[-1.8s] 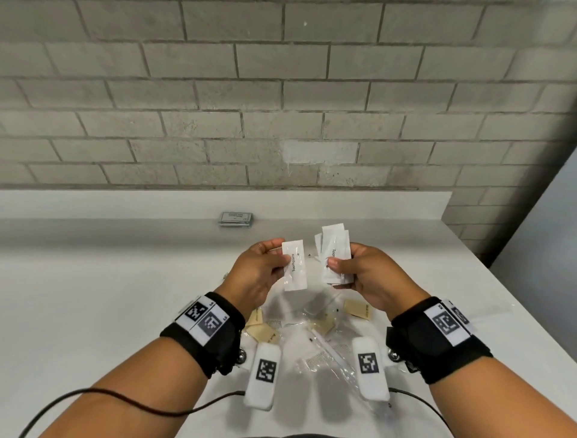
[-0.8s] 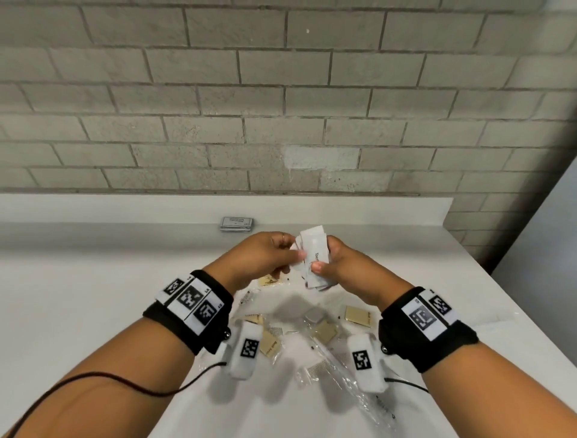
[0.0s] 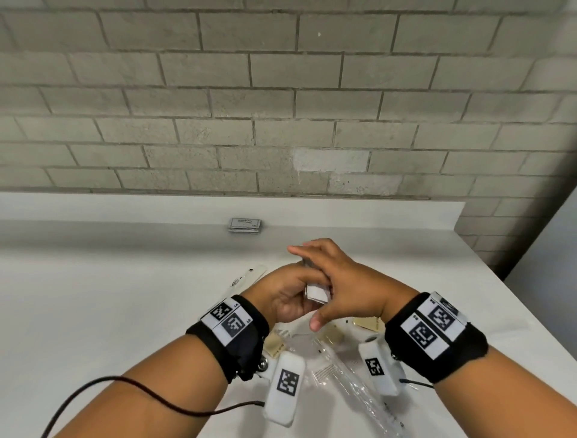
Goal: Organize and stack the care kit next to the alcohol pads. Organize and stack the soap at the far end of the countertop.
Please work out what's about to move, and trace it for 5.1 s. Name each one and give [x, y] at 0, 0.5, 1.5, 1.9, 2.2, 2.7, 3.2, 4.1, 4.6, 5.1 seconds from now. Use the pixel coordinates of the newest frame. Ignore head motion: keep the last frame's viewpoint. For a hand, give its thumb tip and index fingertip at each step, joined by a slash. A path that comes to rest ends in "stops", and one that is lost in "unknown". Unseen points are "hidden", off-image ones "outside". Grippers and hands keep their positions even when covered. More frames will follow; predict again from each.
stack of white care kit sachets: [316, 291] [297, 251] [297, 253] [297, 253] [295, 252] [293, 250] [293, 249] [293, 225] stops
left hand: [329, 288]/[339, 278] [310, 251]/[308, 229] [284, 250]/[286, 242] [287, 259]/[295, 238] [288, 250]/[293, 241] [286, 257]/[292, 239] [284, 251]/[289, 243] [284, 226]/[286, 224] [277, 214]/[273, 208] [251, 297]/[248, 277]
right hand: [309, 322]/[290, 246] [306, 270]/[302, 257] [302, 267]/[303, 257] [295, 252]/[294, 247] [290, 246]/[293, 247] [299, 255]/[296, 247] [298, 251]/[297, 246] [300, 227]/[299, 224] [321, 225]/[316, 214] [284, 289]/[279, 281]

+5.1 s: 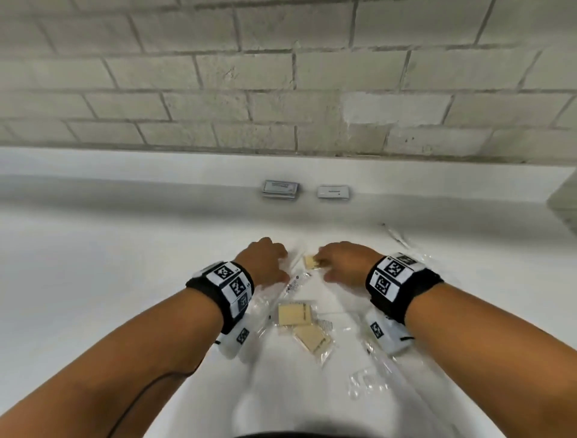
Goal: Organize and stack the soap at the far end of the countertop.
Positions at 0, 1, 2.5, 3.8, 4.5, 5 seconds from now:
stack of wrapped beige soaps: hidden hidden hidden [361, 298] [397, 279] [445, 277]
wrapped beige soap: hidden hidden hidden hidden outside [523, 307]
left hand: [288, 278]/[285, 253] [341, 375]/[336, 325] [363, 343]/[339, 326] [370, 295]/[364, 268] [415, 258]/[415, 244] [478, 269]/[470, 256]
right hand: [326, 273]/[320, 261] [420, 331]/[433, 312] [434, 329]/[417, 313] [385, 303]/[393, 285] outside [513, 266]/[524, 273]

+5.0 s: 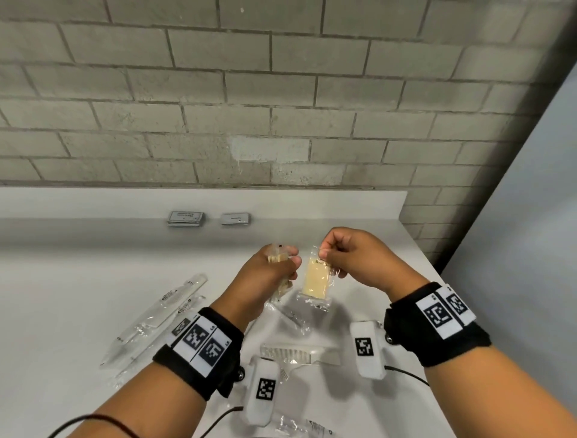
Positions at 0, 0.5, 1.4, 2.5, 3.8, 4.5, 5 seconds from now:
stack of wrapped beige soaps: [280, 268] [285, 264] [281, 280] [281, 289] [272, 289] [269, 289] [273, 285]
wrapped beige soap: [316, 278] [317, 268] [330, 294] [330, 294] [330, 294] [330, 294] hidden
wrapped beige soap: hidden hidden hidden [315, 271] [300, 269] [331, 277] [324, 292]
left hand: [300, 258]/[298, 251] [304, 256]/[296, 247] [289, 261]/[284, 257] [301, 264]/[301, 265] [285, 266]/[284, 262] [271, 277]/[274, 270] [274, 249]/[282, 260]
right hand: [321, 254]/[324, 257] [316, 247]/[315, 240] [294, 256]/[296, 255] [321, 252]/[324, 254] [301, 263]/[308, 266] [329, 275]/[335, 268] [286, 275]/[287, 266]

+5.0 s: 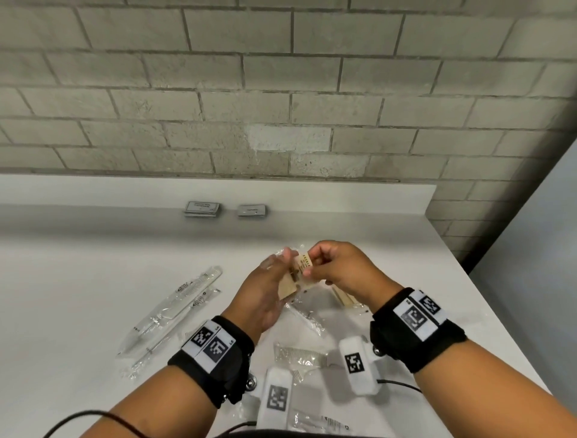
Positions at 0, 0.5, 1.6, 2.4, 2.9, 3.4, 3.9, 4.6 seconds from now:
stack of wrapped beige soaps: [288, 282] [348, 295] stops
wrapped beige soap: [304, 267] [306, 254] [352, 271] hidden hidden hidden hidden hidden
wrapped beige soap: hidden [282, 276] [271, 285] [284, 304] [294, 323] [289, 276] [291, 266] [334, 250]
left hand: [290, 247]/[298, 257] [304, 270]/[299, 263] [271, 258]/[288, 255] [262, 232]/[286, 230] [305, 343]/[290, 294] [301, 288]/[291, 257] [288, 242]/[298, 252] [324, 247]/[322, 238]
right hand: [303, 274]/[304, 265] [316, 257]/[317, 251] [355, 265]/[337, 254] [299, 248]/[301, 251] [305, 312]/[306, 307] [303, 279]/[305, 279] [305, 267]/[306, 268] [340, 245]/[343, 224]

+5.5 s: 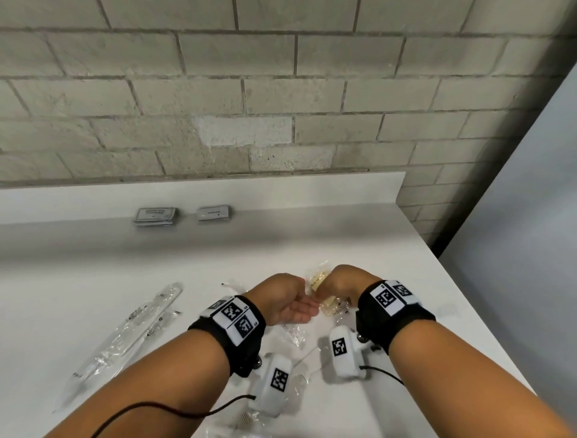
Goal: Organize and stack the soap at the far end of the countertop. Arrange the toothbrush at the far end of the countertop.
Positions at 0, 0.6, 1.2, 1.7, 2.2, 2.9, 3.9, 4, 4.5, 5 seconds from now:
stack of wrapped beige soaps: [325, 289] [320, 281] [318, 281] [312, 284] [314, 291] [282, 268] [251, 215] stops
wrapped toothbrushes: [293, 334] [293, 334] [293, 334] [293, 334] [293, 334] hidden hidden hidden [247, 311] [249, 316]
left hand: [302, 296]/[312, 296] [307, 288]/[310, 253] [313, 291]/[317, 257] [310, 288]/[307, 252] [306, 297]/[301, 303] [276, 267]/[271, 275] [242, 215]/[240, 218] [243, 212]/[239, 219] [190, 301]/[177, 308] [219, 340]/[198, 318]
right hand: [315, 299]/[321, 297] [326, 295]/[324, 259] [323, 294]/[320, 263] [315, 284]/[315, 277] [312, 287]/[318, 294] [289, 268]/[292, 266] [253, 214]/[257, 214] [258, 212]/[264, 215] [249, 303]/[264, 305] [282, 314]/[276, 308]

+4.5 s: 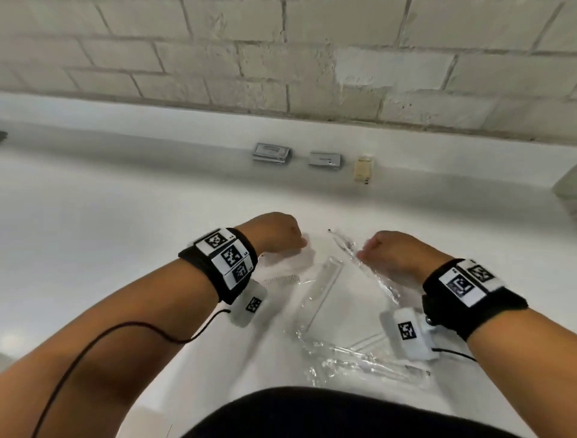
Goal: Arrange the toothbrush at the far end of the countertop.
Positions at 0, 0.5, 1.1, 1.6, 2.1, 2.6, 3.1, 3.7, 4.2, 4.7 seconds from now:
wrapped toothbrushes: hidden [243, 272] [279, 273] [233, 238] [244, 238] [384, 250] [393, 207] [393, 195] [393, 193] [400, 190]
wrapped toothbrushes: [362, 262] [370, 264] [330, 385] [426, 331] [476, 333] [470, 281] [484, 192] stops
single wrapped toothbrush: hidden hidden hidden hidden hidden hidden [414, 210] [414, 201] [435, 168] [413, 226]
left hand: [304, 237]/[288, 241] [328, 279]/[309, 255] [256, 285]/[252, 278] [225, 262]/[214, 257] [230, 261]/[219, 254] [396, 265]/[394, 274] [383, 190]/[369, 180] [395, 223]/[395, 198] [391, 223]/[395, 199] [396, 223]/[400, 196]
right hand: [356, 255]/[372, 261] [396, 276]/[389, 267] [363, 388]/[361, 384] [427, 337]/[446, 345] [493, 345]/[503, 349] [430, 269]/[437, 265] [458, 192]/[481, 179] [421, 220]/[409, 217] [433, 147]/[438, 147] [411, 215]/[407, 206]

